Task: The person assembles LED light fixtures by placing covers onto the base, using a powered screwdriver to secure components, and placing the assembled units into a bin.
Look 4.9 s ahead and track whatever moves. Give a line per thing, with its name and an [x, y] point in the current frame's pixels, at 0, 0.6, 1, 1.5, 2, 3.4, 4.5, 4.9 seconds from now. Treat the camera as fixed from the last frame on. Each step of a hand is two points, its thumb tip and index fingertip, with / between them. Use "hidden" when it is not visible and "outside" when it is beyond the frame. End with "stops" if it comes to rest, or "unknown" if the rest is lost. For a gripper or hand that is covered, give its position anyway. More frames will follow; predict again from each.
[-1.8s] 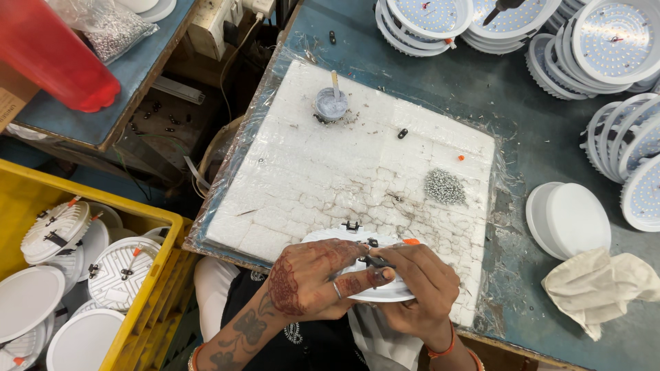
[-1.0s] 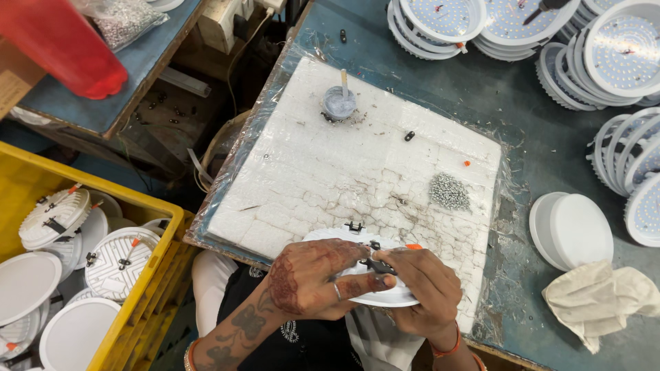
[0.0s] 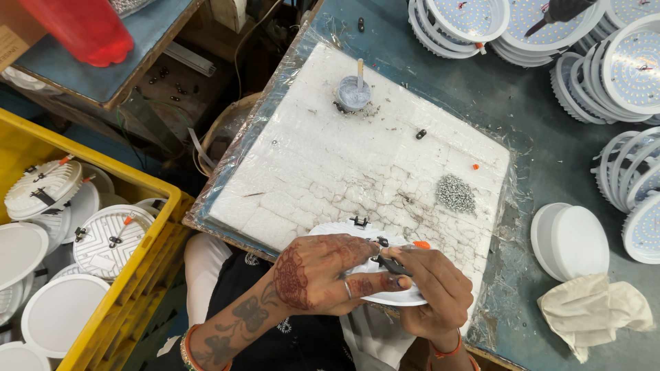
white round LED light fixture with black clips and orange connector: [373, 264] [374, 265] [375, 264] [401, 219] [414, 225] [425, 225] [421, 223] [416, 221]
left hand: [378, 288]/[404, 276] [378, 291]/[404, 282] [380, 291]/[405, 279] [404, 242]/[424, 195] [417, 240]/[440, 198] [428, 236]/[466, 198] [420, 234]/[456, 193] [421, 224]/[454, 178]
right hand: [393, 269]/[400, 248] [402, 277]/[401, 249] [399, 273]/[402, 249] [404, 230]/[413, 192] [472, 231]/[468, 226] [326, 249]/[319, 230] [353, 241]/[352, 221] [356, 247]/[354, 227]

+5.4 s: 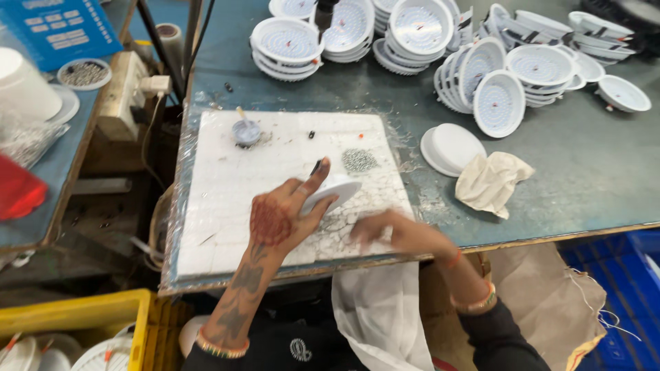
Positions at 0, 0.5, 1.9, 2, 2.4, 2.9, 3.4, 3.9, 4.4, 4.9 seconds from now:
white round LED light fixture with black clips and orange connector: [330, 196] [333, 191] [331, 200] [330, 201] [327, 206] [329, 206] [328, 199] [324, 201] [327, 204] [327, 225]
green powered screwdriver: [325, 10] [325, 10] [325, 10] [325, 10] outside outside outside outside outside [480, 100]
left hand: [334, 201]/[327, 161] [337, 194]/[328, 152] [335, 211]/[330, 174] [332, 212]/[327, 175] [331, 220]/[325, 185] [333, 221]/[327, 187] [335, 209]/[325, 174] [331, 210]/[320, 179] [332, 215]/[323, 182] [337, 243]/[340, 210]
right hand: [371, 246]/[363, 248] [382, 169]/[382, 164] [320, 68]/[320, 52] [313, 59]/[313, 43] [312, 72]/[307, 57] [315, 89]/[310, 76] [304, 79]/[303, 61] outside outside [532, 86]/[457, 113]

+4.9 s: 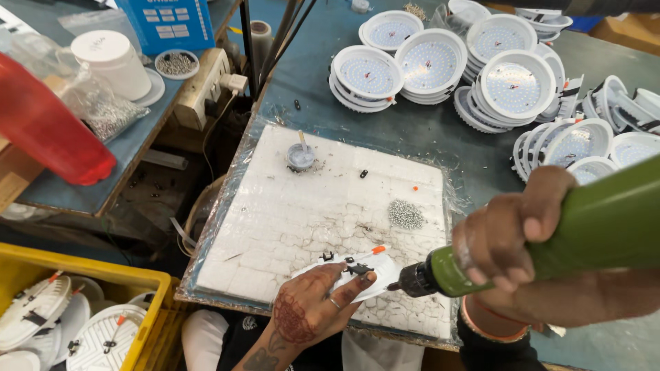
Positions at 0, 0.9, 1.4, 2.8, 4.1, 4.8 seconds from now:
white round LED light fixture with black clips and orange connector: [353, 278] [358, 272] [360, 261] [298, 242] [319, 236] [314, 244]
green powered screwdriver: [577, 229] [523, 255] [525, 206] outside stops
left hand: [358, 298]/[370, 270] [370, 287]/[384, 258] [372, 280]/[374, 244] [297, 231]/[284, 212] [303, 251]/[295, 224] [298, 255]/[290, 240]
right hand: outside/[543, 234] [633, 305]/[492, 262] [609, 234]/[475, 223] [326, 246]/[332, 214] [319, 243]/[342, 220] [331, 243]/[331, 221]

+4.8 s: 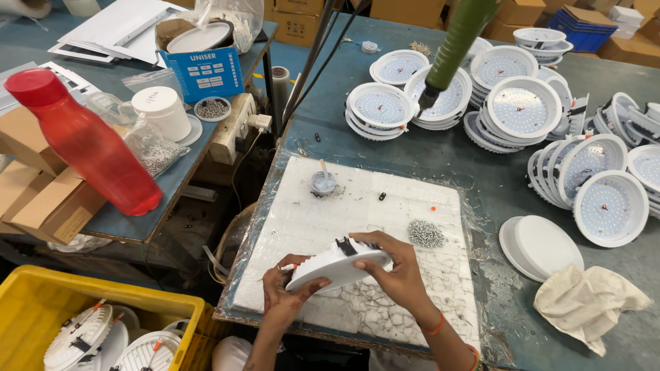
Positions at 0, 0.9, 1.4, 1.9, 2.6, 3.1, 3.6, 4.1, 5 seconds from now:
white round LED light fixture with black clips and orange connector: [338, 266] [340, 265] [372, 270] [388, 271] [372, 293] [372, 281] [377, 281] [382, 280] [379, 275]
left hand: [323, 278]/[315, 263] [340, 271]/[329, 234] [373, 282]/[368, 248] [378, 287]/[375, 224] [357, 304]/[375, 265] [363, 293]/[368, 253] [368, 294]/[375, 255] [373, 294]/[383, 257] [378, 290]/[384, 251]
right hand: [355, 263]/[354, 242] [357, 280]/[356, 248] [388, 283]/[383, 255] [389, 287]/[389, 252] [385, 266]/[386, 288] [416, 219]/[405, 229] [413, 226]/[410, 225] [401, 215]/[400, 211] [403, 128]/[401, 119]

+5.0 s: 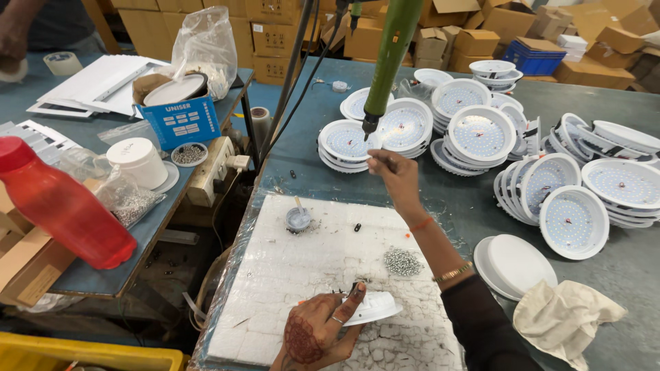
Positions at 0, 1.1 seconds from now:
green powered screwdriver: [392, 54] [413, 71]
right hand: [372, 160]/[370, 151] [378, 195]/[371, 183]

